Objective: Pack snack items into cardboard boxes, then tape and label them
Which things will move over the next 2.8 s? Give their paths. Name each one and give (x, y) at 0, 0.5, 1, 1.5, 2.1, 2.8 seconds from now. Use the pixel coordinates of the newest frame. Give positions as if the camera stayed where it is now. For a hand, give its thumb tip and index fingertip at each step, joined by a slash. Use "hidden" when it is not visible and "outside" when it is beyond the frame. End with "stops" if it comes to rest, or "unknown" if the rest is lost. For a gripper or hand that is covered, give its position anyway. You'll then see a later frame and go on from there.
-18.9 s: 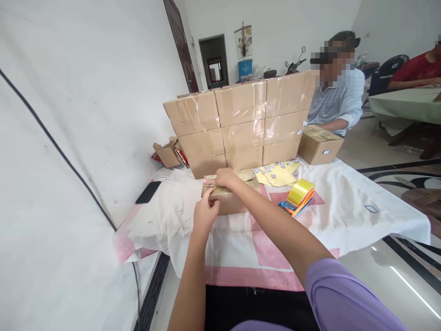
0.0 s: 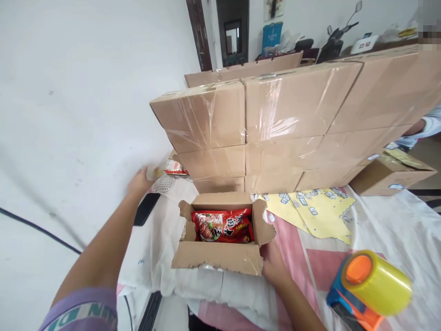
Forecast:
small cardboard box: (222, 235) (220, 239) (218, 237) (225, 227) (231, 229) (236, 244)
left hand: (158, 173)/(150, 171) (175, 240)/(180, 225) (193, 247)/(188, 217) (191, 228)/(193, 219) (195, 231)/(201, 222) (229, 251)/(228, 229)
right hand: (245, 251)/(246, 228) (268, 254)/(251, 230) (258, 246)/(248, 237) (257, 211)/(254, 194) (252, 224)/(244, 205) (254, 230)/(245, 234)

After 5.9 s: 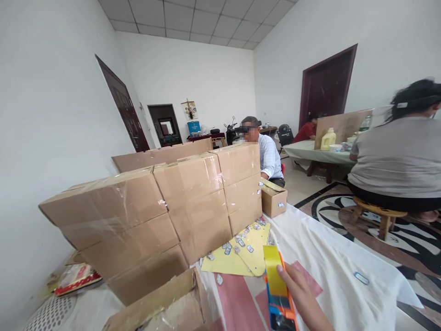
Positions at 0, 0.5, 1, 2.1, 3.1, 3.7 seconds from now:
small cardboard box: (165, 311) (165, 311) (165, 311) outside outside outside
right hand: (275, 263)/(271, 275) (251, 286)/(249, 267) outside outside/(120, 311) outside/(121, 315) (135, 317)/(127, 306)

